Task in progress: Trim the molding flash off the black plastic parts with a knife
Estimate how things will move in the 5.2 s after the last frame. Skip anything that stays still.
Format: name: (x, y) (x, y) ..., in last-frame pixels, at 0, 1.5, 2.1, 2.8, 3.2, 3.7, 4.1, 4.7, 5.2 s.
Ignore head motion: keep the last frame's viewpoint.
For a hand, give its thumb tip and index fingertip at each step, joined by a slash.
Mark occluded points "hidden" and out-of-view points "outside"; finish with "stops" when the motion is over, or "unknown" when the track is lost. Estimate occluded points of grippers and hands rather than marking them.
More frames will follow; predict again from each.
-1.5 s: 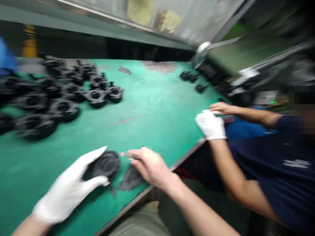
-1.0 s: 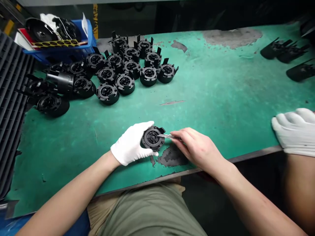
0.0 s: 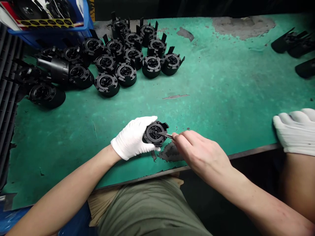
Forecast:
metal utility knife: (172, 137) (170, 140) (168, 143) (170, 139) (172, 132) (172, 131) (178, 135) (173, 143) (175, 144)
left hand: (161, 150)/(158, 118) (159, 148)/(154, 125) (160, 149)/(154, 125) (160, 147)/(149, 124) (160, 148)/(155, 119) (159, 146)/(157, 118) (156, 138)/(155, 116) (160, 152)/(161, 127) (160, 156)/(158, 125)
right hand: (181, 142)/(176, 143) (170, 144)/(173, 147) (169, 147)/(171, 150) (170, 144)/(171, 141) (174, 138)/(172, 132) (174, 137)/(172, 131) (178, 138)/(176, 136) (175, 148)/(170, 140) (173, 147)/(172, 141)

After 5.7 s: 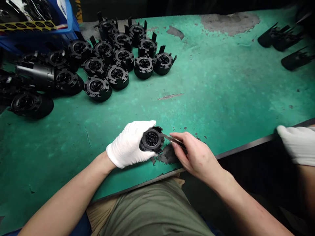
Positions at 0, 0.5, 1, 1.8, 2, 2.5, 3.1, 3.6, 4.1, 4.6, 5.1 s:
round black plastic part: (152, 140) (149, 136) (149, 137) (150, 136) (150, 137) (150, 137) (150, 135) (149, 132) (149, 131) (174, 133) (174, 136)
metal utility knife: (177, 142) (195, 133) (198, 129) (219, 136) (228, 139) (241, 132) (203, 149) (189, 149) (183, 126) (205, 137) (200, 135)
left hand: (157, 150)/(156, 124) (157, 149)/(152, 119) (156, 148)/(151, 120) (154, 145)/(150, 121) (152, 145)/(149, 122) (151, 145)/(148, 121) (159, 154)/(152, 119) (147, 135)/(148, 114) (159, 145)/(146, 114) (172, 145)/(180, 119) (179, 146)/(180, 122)
right hand: (175, 146)/(170, 136) (192, 137)/(188, 126) (198, 134)/(192, 126) (207, 129)/(211, 122) (211, 128)/(210, 124) (218, 126)/(218, 118) (226, 158)/(198, 140) (192, 152)/(191, 149) (184, 129)/(179, 122) (206, 142)/(201, 135) (205, 140)/(199, 131)

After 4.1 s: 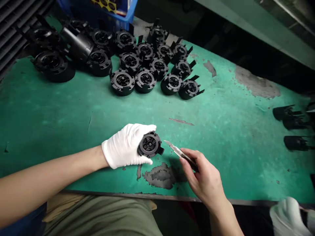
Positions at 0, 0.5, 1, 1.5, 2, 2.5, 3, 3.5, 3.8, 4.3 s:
round black plastic part: (150, 145) (172, 158) (171, 161) (170, 160) (170, 161) (171, 155) (152, 151) (148, 152) stops
metal utility knife: (184, 157) (198, 176) (195, 172) (191, 170) (195, 172) (196, 175) (163, 167) (166, 161) (164, 154) (165, 155)
left hand: (153, 163)/(156, 127) (165, 168)/(184, 148) (170, 173)/(182, 150) (169, 170)/(183, 148) (170, 172)/(184, 149) (169, 168)/(183, 142) (147, 171)/(161, 140) (144, 175)/(158, 141) (145, 173)/(156, 145) (146, 173)/(157, 145)
right hand: (183, 159)/(182, 151) (197, 181)/(195, 172) (197, 179)/(196, 167) (201, 180)/(195, 166) (214, 190)/(200, 177) (213, 195)/(201, 172) (162, 172)/(162, 162) (167, 166)/(166, 156) (167, 160)/(165, 150) (172, 162)/(166, 153)

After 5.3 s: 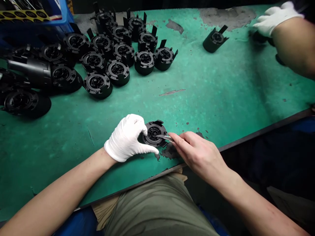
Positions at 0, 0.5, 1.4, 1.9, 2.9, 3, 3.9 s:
round black plastic part: (155, 134) (147, 129) (152, 136) (152, 136) (149, 130) stops
metal utility knife: (170, 138) (180, 137) (170, 135) (169, 134) (168, 134) stops
left hand: (159, 154)/(143, 134) (158, 149)/(140, 135) (163, 155)/(158, 129) (161, 157)/(157, 127) (159, 147)/(146, 116) stops
right hand: (178, 144)/(172, 134) (180, 144)/(174, 135) (177, 139)/(170, 131) (178, 139)/(170, 131) (172, 139)/(168, 130) (171, 139)/(167, 130) (175, 138)/(168, 130)

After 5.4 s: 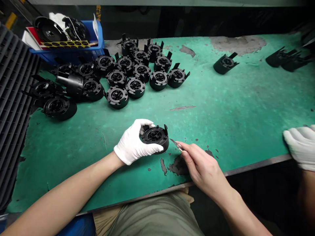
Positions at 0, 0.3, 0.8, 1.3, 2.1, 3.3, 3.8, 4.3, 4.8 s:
round black plastic part: (156, 138) (156, 136) (150, 146) stops
metal utility knife: (180, 147) (183, 146) (180, 144) (169, 145) (166, 143) stops
left hand: (163, 148)/(151, 125) (161, 148)/(155, 120) (147, 139)/(156, 125) (150, 134)/(158, 134) stops
right hand: (184, 154)/(176, 143) (184, 152)/(178, 142) (183, 150)/(177, 141) (176, 150)/(170, 143) (176, 143)/(167, 139) (176, 143)/(168, 140) (176, 141)/(166, 138) (175, 141)/(166, 138) (180, 145)/(168, 141)

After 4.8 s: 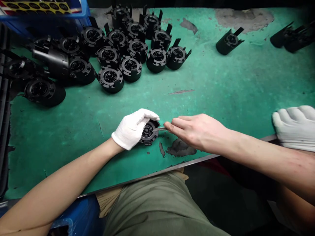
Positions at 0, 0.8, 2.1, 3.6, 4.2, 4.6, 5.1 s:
left hand: (149, 117)/(157, 119) (148, 117)/(156, 118) (143, 121)/(152, 112) (141, 122)/(153, 114) stops
right hand: (179, 128)/(167, 125) (179, 132)/(169, 130) (168, 137)/(168, 127) (185, 132)/(171, 126) (175, 133)/(171, 129) (180, 134)/(172, 128) (181, 130)/(169, 126)

